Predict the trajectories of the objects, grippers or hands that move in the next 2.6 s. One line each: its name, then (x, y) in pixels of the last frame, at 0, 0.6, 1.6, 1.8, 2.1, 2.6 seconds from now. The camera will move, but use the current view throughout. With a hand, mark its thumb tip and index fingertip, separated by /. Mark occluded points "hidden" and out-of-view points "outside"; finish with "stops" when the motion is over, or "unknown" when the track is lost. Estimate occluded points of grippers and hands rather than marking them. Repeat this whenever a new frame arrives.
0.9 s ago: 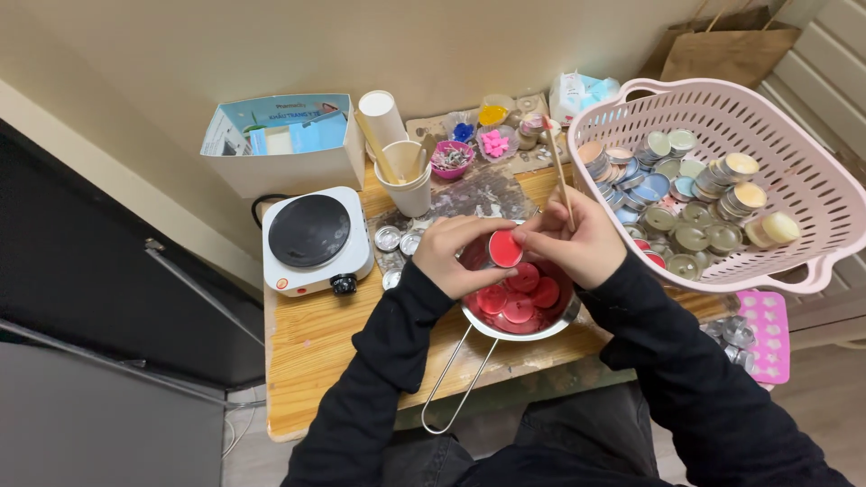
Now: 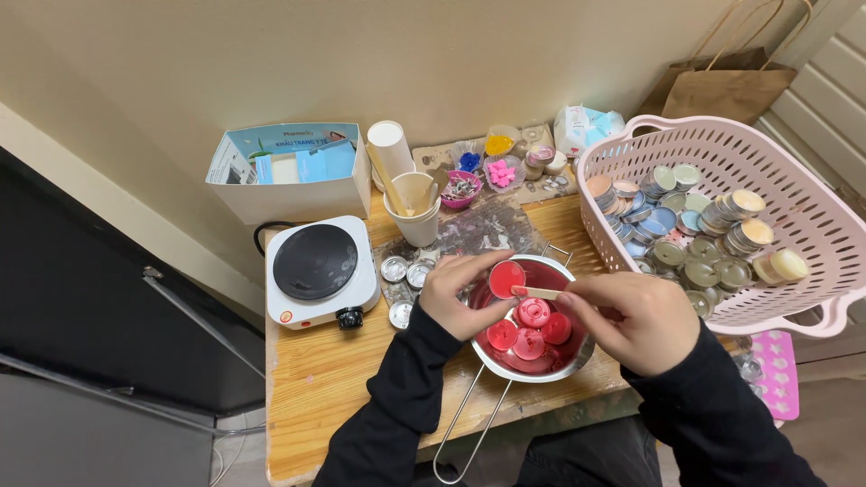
right hand: (569, 300)/(571, 290) (565, 310)/(567, 301) (555, 305)/(553, 299) stops

